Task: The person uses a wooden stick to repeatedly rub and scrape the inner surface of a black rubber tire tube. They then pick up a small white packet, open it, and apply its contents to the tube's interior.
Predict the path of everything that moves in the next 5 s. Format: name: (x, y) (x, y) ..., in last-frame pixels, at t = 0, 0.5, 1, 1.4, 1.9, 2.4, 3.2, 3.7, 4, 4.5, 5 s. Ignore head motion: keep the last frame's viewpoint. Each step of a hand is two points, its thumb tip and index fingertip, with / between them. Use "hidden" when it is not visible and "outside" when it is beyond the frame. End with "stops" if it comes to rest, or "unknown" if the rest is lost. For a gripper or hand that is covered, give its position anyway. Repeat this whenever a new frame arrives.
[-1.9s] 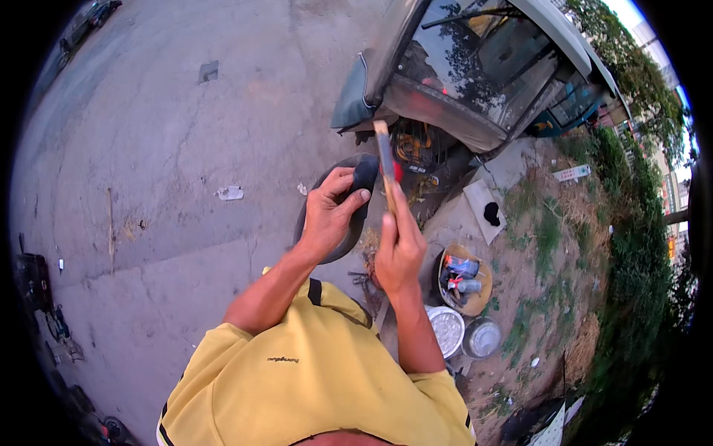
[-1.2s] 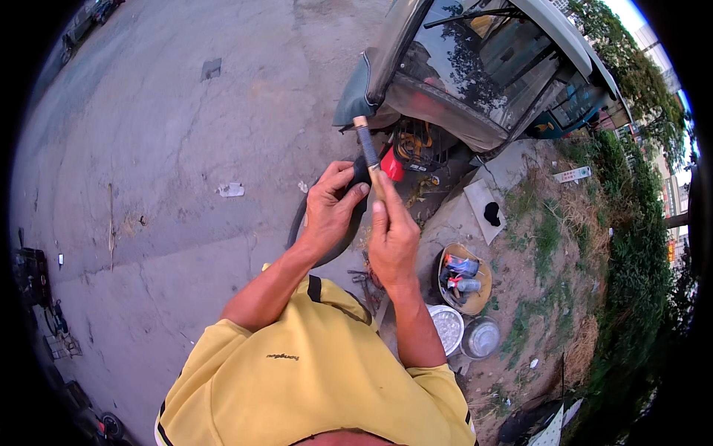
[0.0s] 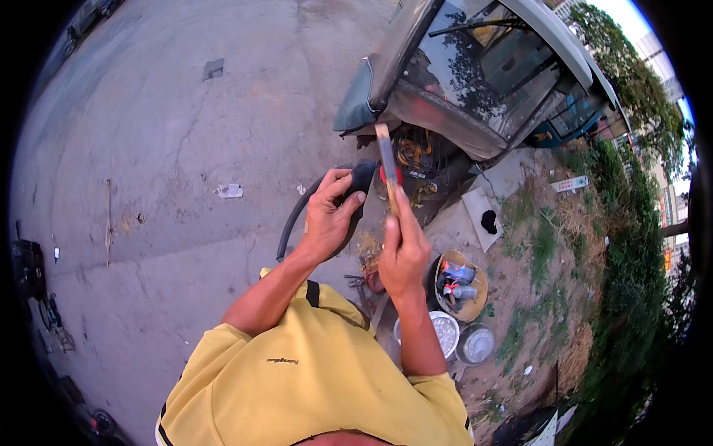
black rubber inner tube: (362, 176) (360, 180) (357, 176) (356, 174) (364, 169) (365, 164) (372, 171) (395, 184) (398, 203) (397, 202) (385, 189)
wooden rasp stick: (389, 167) (379, 198) (372, 181) (370, 175) (379, 157) (397, 177) (413, 160) (451, 158) (446, 156) (429, 128) (407, 117)
left hand: (363, 196)/(365, 177) (368, 192)/(370, 182) (364, 189)/(364, 180) (365, 189)/(363, 179) (365, 184)/(368, 175) (367, 183)/(369, 169) (374, 195)/(374, 168) (358, 194)/(362, 162) (380, 206)/(385, 193) (387, 220)/(388, 207) (374, 205)/(382, 198)
right hand: (386, 216)/(396, 185) (381, 243)/(390, 214) (375, 228)/(380, 198) (376, 222)/(380, 190) (388, 206)/(395, 175) (398, 219)/(406, 192) (389, 194)/(395, 184) (416, 197)/(428, 201) (433, 198)/(441, 199) (433, 172)/(443, 171) (405, 159)/(412, 156)

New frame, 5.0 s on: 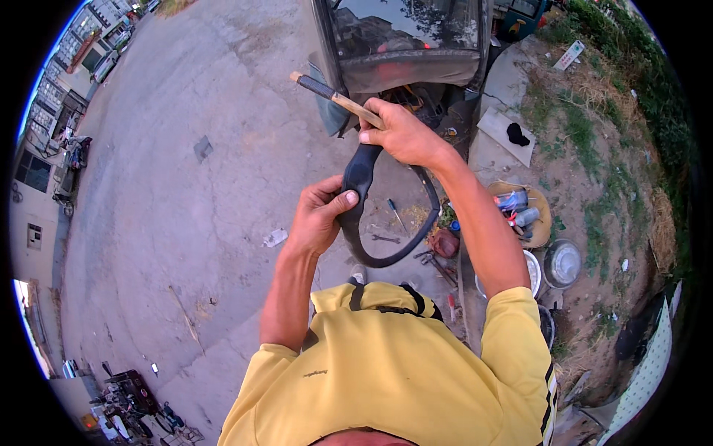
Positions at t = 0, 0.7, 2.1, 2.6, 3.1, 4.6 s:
black rubber inner tube: (359, 174) (352, 177) (372, 167) (419, 152) (472, 137) (603, 117)
wooden rasp stick: (338, 99) (370, 180) (387, 174) (476, 211) hidden hidden
left hand: (355, 195)/(361, 184) (358, 184)/(358, 163) (374, 175)/(378, 160) (414, 162)/(419, 148) (466, 146)/(471, 134) (590, 107)/(599, 115)
right hand: (361, 136)/(368, 129) (380, 220)/(384, 185) (378, 214)/(395, 182) (473, 220)/(481, 212) (485, 239)/(486, 243) (510, 243)/(502, 238)

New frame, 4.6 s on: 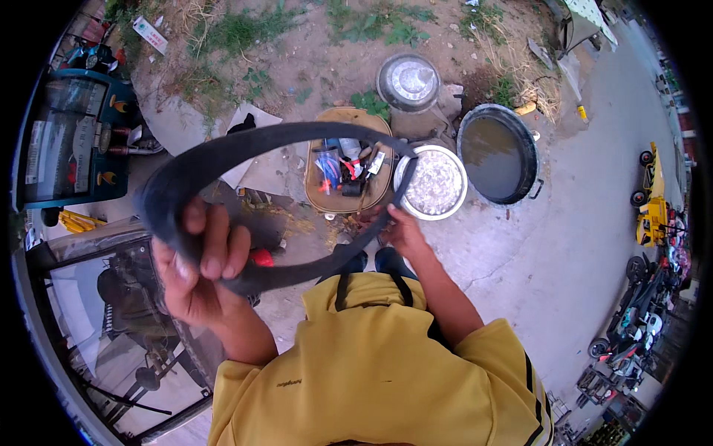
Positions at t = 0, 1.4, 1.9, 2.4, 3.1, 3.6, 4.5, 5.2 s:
black rubber inner tube: (184, 184) (357, 183) (366, 178) (373, 175) (380, 173) (385, 171) (373, 162) (358, 157)
small white and blue glue tube: hidden hidden hidden hidden hidden hidden (338, 164) (374, 188)
clear jar with black lid: (329, 165) (327, 164) (339, 167) (323, 186) (316, 187) stops
small silvery white packet: (377, 163) (377, 163) (377, 163) (377, 163) (377, 163) (377, 163) hidden (383, 176)
left hand: (183, 273)/(183, 205) (329, 191)/(327, 175) (348, 184)/(339, 161) (327, 206)/(323, 176) (358, 181)/(361, 172) (357, 183)/(352, 181) (336, 180)/(332, 179) (361, 207)/(358, 193)
right hand: (391, 205)/(381, 206) (366, 224)/(367, 223) (380, 230)/(379, 230) (389, 223)/(387, 223) (397, 222)/(395, 221) (405, 224)/(402, 224) (391, 212)/(393, 204) (367, 186)/(365, 187)

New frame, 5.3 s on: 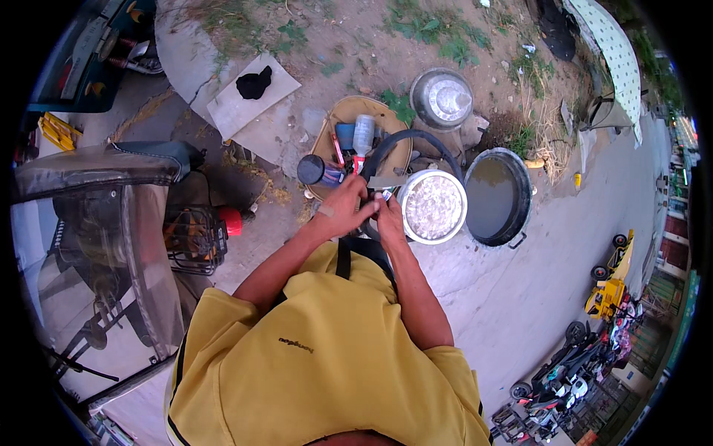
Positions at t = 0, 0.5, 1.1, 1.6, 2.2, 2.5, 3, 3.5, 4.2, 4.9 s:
black rubber inner tube: (372, 162) (376, 174) (390, 146) (399, 149) (389, 176) (382, 179) (377, 189) (387, 181) (391, 180) (386, 213)
small white and blue glue tube: (385, 197) (381, 211) (368, 194) (380, 194) (394, 223) (388, 233) (398, 227) (388, 225) (394, 227) (404, 213)
small silvery white packet: (385, 182) (374, 153) hidden hidden hidden hidden hidden hidden hidden hidden
small green cap: hidden (392, 197) (377, 184) (388, 184) (402, 211) (389, 226) (390, 217) (380, 212) hidden hidden
left hand: (368, 206)/(366, 189) (364, 167)/(359, 165) (201, 133)/(208, 86) (265, 145)/(283, 96) (383, 201)/(385, 202) (379, 201)/(380, 199) (380, 216)/(382, 217) (378, 209)/(378, 208) (385, 205)/(378, 209) (384, 244)/(387, 243)
right hand: (377, 194)/(371, 194) (378, 200)/(372, 203) (365, 187)/(362, 188) (382, 185)/(378, 184) (390, 219)/(388, 205) (383, 235)/(382, 220) (397, 230)/(392, 231) (388, 226)/(381, 238) (389, 233)/(400, 226) (415, 202)/(401, 199)

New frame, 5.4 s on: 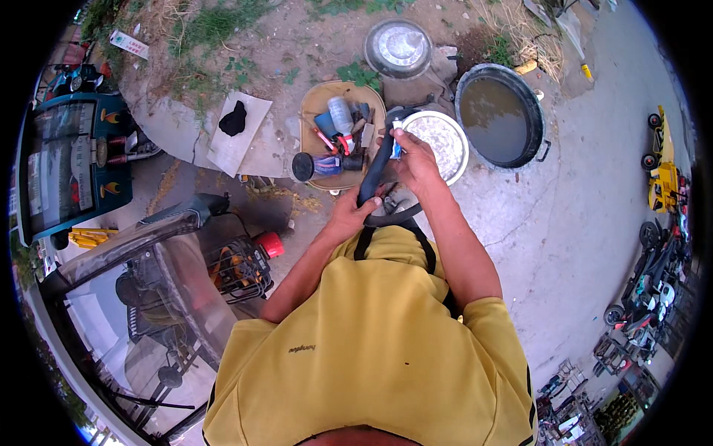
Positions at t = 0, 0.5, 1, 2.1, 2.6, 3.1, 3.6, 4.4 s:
black rubber inner tube: (373, 176) (363, 173) (364, 177) (368, 179) (365, 182) (363, 179) (355, 180) (356, 182)
small white and blue glue tube: (397, 142) (408, 155) (378, 176) (377, 170) (375, 179) (375, 171) (393, 191) (380, 194)
left hand: (379, 199)/(378, 193) (371, 192)/(370, 185) (373, 199)/(374, 185) (374, 197)/(377, 181) (371, 198)/(374, 178) (369, 197)/(371, 178) (358, 202)/(362, 184) (361, 203)/(363, 183)
right hand: (396, 131)/(389, 132) (402, 143)/(399, 145) (383, 178)/(384, 177) (381, 170)/(383, 167) (378, 176)/(380, 173) (378, 174)/(380, 168) (378, 191)/(374, 183) (379, 200)/(360, 178)

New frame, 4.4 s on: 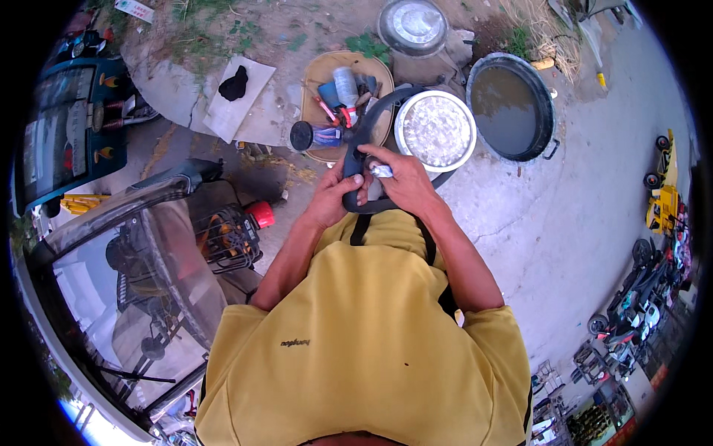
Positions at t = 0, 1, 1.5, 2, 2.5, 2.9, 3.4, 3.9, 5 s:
black rubber inner tube: (355, 156) (356, 151) (356, 152) (353, 148) (350, 145) (351, 141) (325, 122) (331, 118) (331, 118)
small white and blue glue tube: (381, 171) (382, 181) (381, 168) (386, 170) (380, 161) (375, 166) (395, 155) (387, 151) (354, 140)
left hand: (360, 179)/(364, 157) (359, 178)/(362, 157) (361, 177)/(364, 155) (358, 173)/(361, 152) (355, 169)/(359, 148) (351, 166)/(355, 145) (318, 130)/(332, 127) (305, 136)/(310, 133) (337, 127)/(343, 123)
right hand: (379, 177)/(361, 152) (374, 177)/(360, 154) (373, 175)/(360, 151) (375, 178)/(362, 151) (369, 167)/(356, 142) (365, 167)/(354, 144) (383, 153)/(384, 137) (381, 151)/(377, 143) (351, 148)/(360, 132)

